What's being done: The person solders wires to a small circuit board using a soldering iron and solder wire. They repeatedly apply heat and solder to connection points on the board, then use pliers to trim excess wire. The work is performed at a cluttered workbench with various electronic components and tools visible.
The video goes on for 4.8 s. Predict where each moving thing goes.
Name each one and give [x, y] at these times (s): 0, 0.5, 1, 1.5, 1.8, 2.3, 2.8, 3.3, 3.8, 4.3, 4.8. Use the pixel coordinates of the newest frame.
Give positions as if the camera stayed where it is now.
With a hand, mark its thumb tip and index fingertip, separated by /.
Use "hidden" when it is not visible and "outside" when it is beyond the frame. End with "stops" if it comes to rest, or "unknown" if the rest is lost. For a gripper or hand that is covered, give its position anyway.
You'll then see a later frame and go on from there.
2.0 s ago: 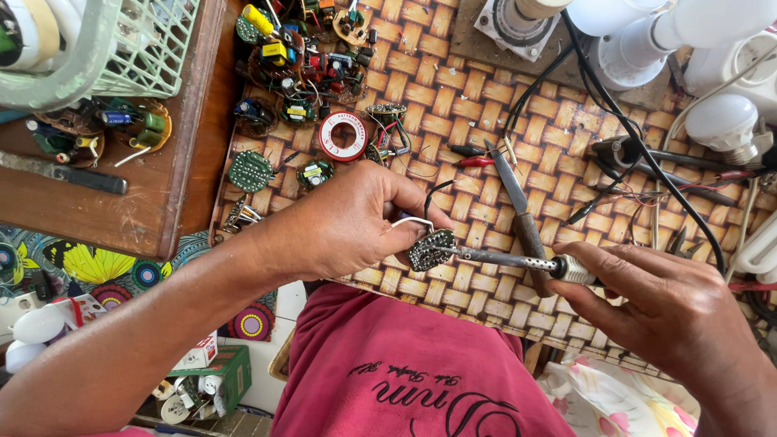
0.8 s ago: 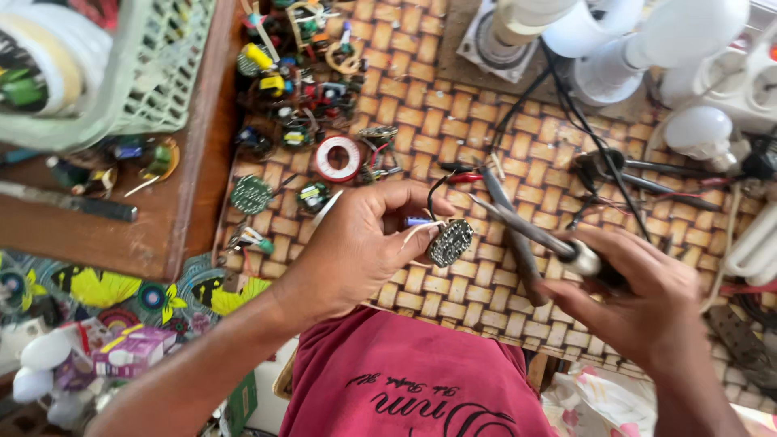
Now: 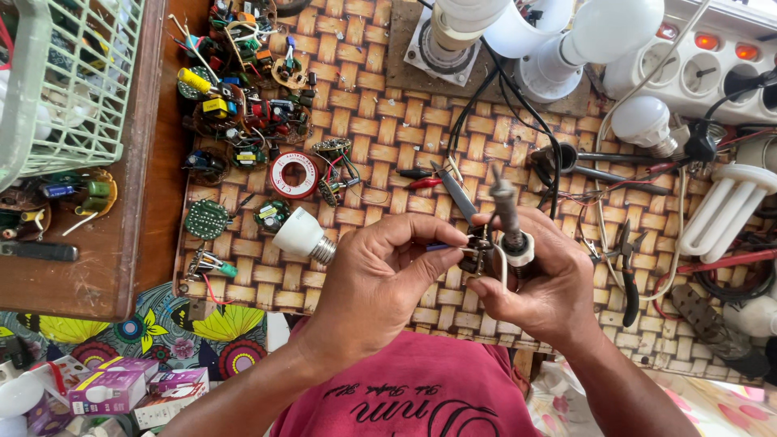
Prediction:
small round green circuit board with black and white wires: [478, 251] [478, 257] [471, 254] [438, 237] [383, 205] [349, 184] [351, 182] [354, 192] stops
soldering iron with white collar: [516, 243] [536, 248] [518, 249] [496, 234] [500, 251] [464, 258] [461, 254] [462, 253] stops
left hand: [460, 253]/[463, 241] [464, 273]/[456, 243] [448, 260]/[443, 240] [435, 256]/[423, 201] [370, 221]/[354, 178] [337, 209]/[308, 180] [338, 206]/[313, 178] [339, 217]/[316, 187] [338, 226]/[310, 193] [342, 218]/[316, 189] [340, 221]/[318, 188]
right hand: [469, 284]/[486, 229] [481, 292]/[492, 227] [466, 281]/[485, 216] [462, 286]/[488, 199] [502, 271]/[510, 222] [461, 278]/[466, 234] [458, 271]/[462, 231] [455, 268]/[467, 232] [458, 278]/[465, 227] stops

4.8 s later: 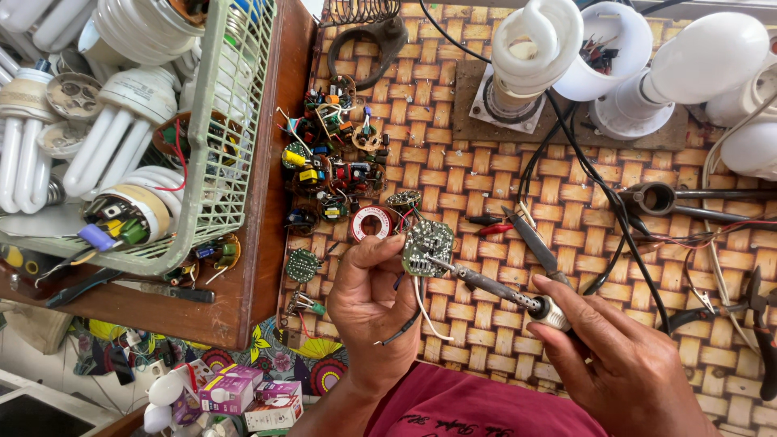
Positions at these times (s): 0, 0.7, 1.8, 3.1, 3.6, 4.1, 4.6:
small round green circuit board with black and white wires: [427, 248] [427, 245] [436, 251] [441, 254] [450, 253] [454, 265] [453, 272]
soldering iron with white collar: [543, 308] [542, 306] [553, 315] [559, 317] [576, 316] [588, 316] [586, 319]
left hand: [413, 274]/[394, 244] [411, 272]/[392, 244] [421, 278]/[404, 258] [425, 275]/[415, 258] [432, 267]/[428, 238] [433, 269]/[446, 234] [438, 276]/[453, 241]
right hand: [538, 330]/[543, 281] [535, 328]/[541, 279] [546, 330]/[555, 286] [553, 335]/[560, 289] [572, 338]/[578, 287] [583, 340]/[584, 286] [585, 340]/[583, 292]

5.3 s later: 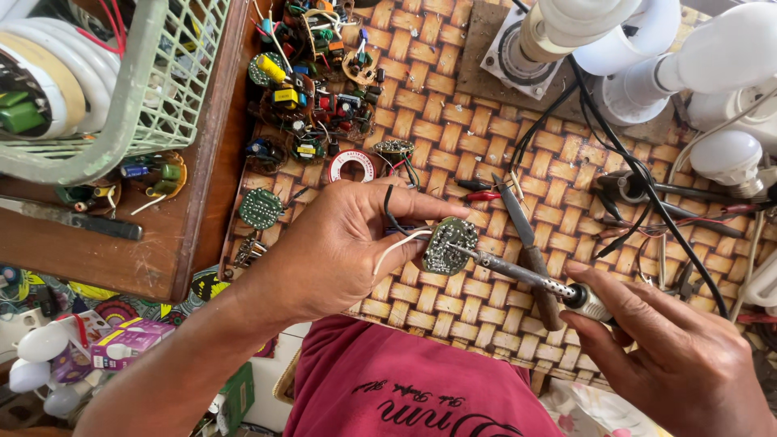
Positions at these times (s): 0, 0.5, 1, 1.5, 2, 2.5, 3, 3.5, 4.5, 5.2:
small round green circuit board with black and white wires: [450, 245] [449, 243] [492, 245] [528, 262] [540, 268] [525, 260] [475, 242] [470, 243] [468, 244] [460, 240]
soldering iron with white collar: [578, 296] [575, 292] [577, 257] [561, 260] [575, 266] [562, 251] [606, 295] [582, 296] stops
left hand: [440, 239]/[470, 214] [437, 239]/[466, 210] [480, 240]/[485, 216] [514, 261]/[498, 250] [531, 279]/[511, 266] [506, 246]/[507, 246] [456, 210]/[461, 211] [456, 214]/[467, 214] [455, 216]/[465, 216] [445, 216]/[452, 217]
right hand: [571, 311]/[582, 265] [569, 308]/[579, 266] [521, 310]/[564, 226] [518, 300]/[538, 233] [529, 311]/[548, 243] [500, 293]/[543, 240] [603, 308]/[613, 269] [575, 304]/[589, 275] [571, 307]/[575, 276] [570, 310]/[595, 275]

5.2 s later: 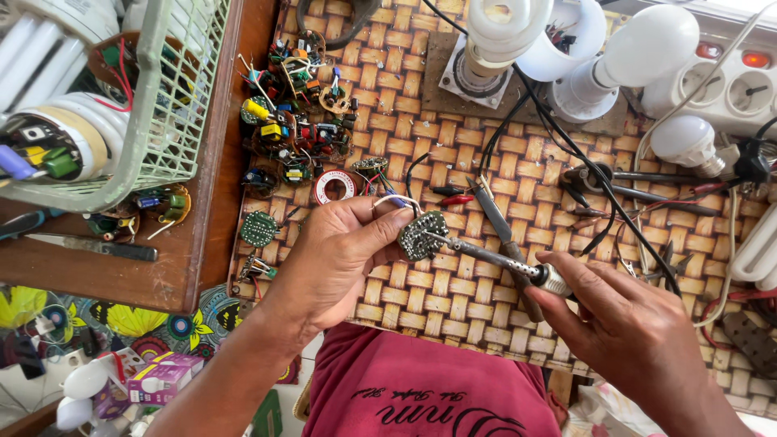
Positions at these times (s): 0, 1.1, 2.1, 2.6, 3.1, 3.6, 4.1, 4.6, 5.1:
small round green circuit board with black and white wires: [422, 235] [425, 243] [426, 251] [427, 252] [425, 255] [427, 256] [425, 263] [425, 258] [425, 257]
soldering iron with white collar: [543, 277] [549, 283] [550, 288] [548, 288] [543, 289] [538, 291] stops
left hand: [406, 215]/[414, 216] [407, 227]/[417, 221] [413, 239]/[421, 225] [411, 240]/[412, 232] [412, 241]/[425, 226] [410, 243]/[421, 226] [412, 241]/[417, 239] [412, 242]/[426, 229] [411, 237]/[410, 241]
right hand: [535, 292]/[551, 257] [536, 298]/[552, 266] [539, 305]/[550, 271] [538, 304]/[554, 273] [533, 304]/[545, 272] [530, 305]/[541, 276] [534, 307]/[542, 279] [531, 317]/[538, 282] [533, 314]/[545, 282]

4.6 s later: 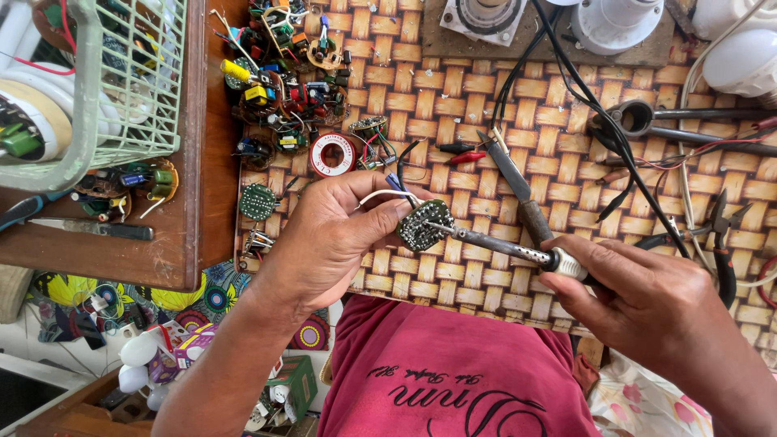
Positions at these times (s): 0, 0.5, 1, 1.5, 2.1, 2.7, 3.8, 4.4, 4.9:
small round green circuit board with black and white wires: [426, 225] [426, 223] [425, 222] [427, 223] [428, 229] [429, 235] [498, 246] [515, 238] [528, 255]
soldering iron with white collar: [555, 261] [556, 260] [555, 259] [556, 260] [558, 263] [561, 264] [543, 242] [557, 226] [577, 239]
left hand: [410, 208]/[426, 193] [410, 203]/[409, 207] [408, 203]/[424, 196] [409, 205]/[417, 203] [406, 215]/[415, 202] [411, 226]/[424, 204] [476, 224]/[489, 215] [489, 236]/[477, 220] [494, 272]/[501, 255]
right hand: [550, 284]/[557, 245] [551, 280]/[565, 244] [550, 277]/[563, 242] [550, 278]/[563, 243] [552, 280]/[562, 245] [554, 282]/[569, 246] [477, 280]/[512, 213] [507, 278]/[519, 207] [539, 299]/[526, 223]

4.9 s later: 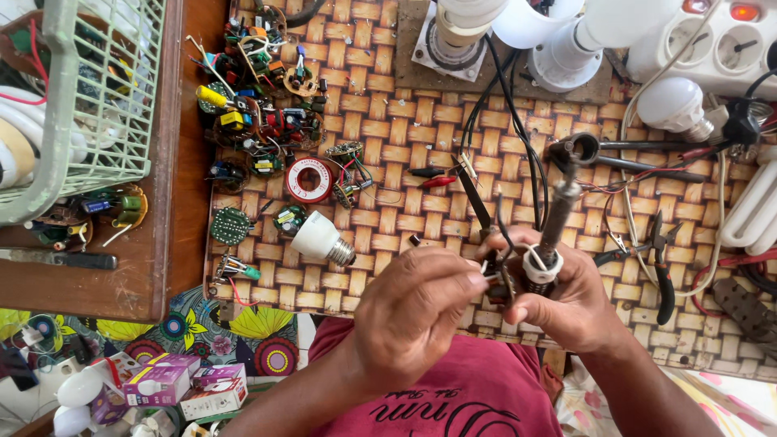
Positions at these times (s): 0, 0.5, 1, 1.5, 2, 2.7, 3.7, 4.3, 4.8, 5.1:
small round green circuit board with black and white wires: [501, 276] [501, 277] [479, 290] [459, 265] [361, 211] [335, 213] [347, 214] stops
soldering iron with white collar: [543, 260] [543, 263] [517, 280] [509, 255] [489, 269] [471, 276] stops
left hand: [472, 293]/[479, 278] [477, 291]/[467, 283] [460, 285]/[452, 263] [446, 271]/[444, 240] [351, 231]/[328, 198] [320, 241]/[308, 215] [338, 239]/[318, 209] stops
right hand: [512, 317]/[497, 245] [511, 317]/[496, 250] [485, 327]/[480, 259] [473, 306]/[485, 223] [489, 283]/[492, 242] [468, 288]/[470, 246] [465, 291]/[468, 253] [468, 308]/[460, 258] [470, 305]/[464, 257] [471, 303]/[466, 253]

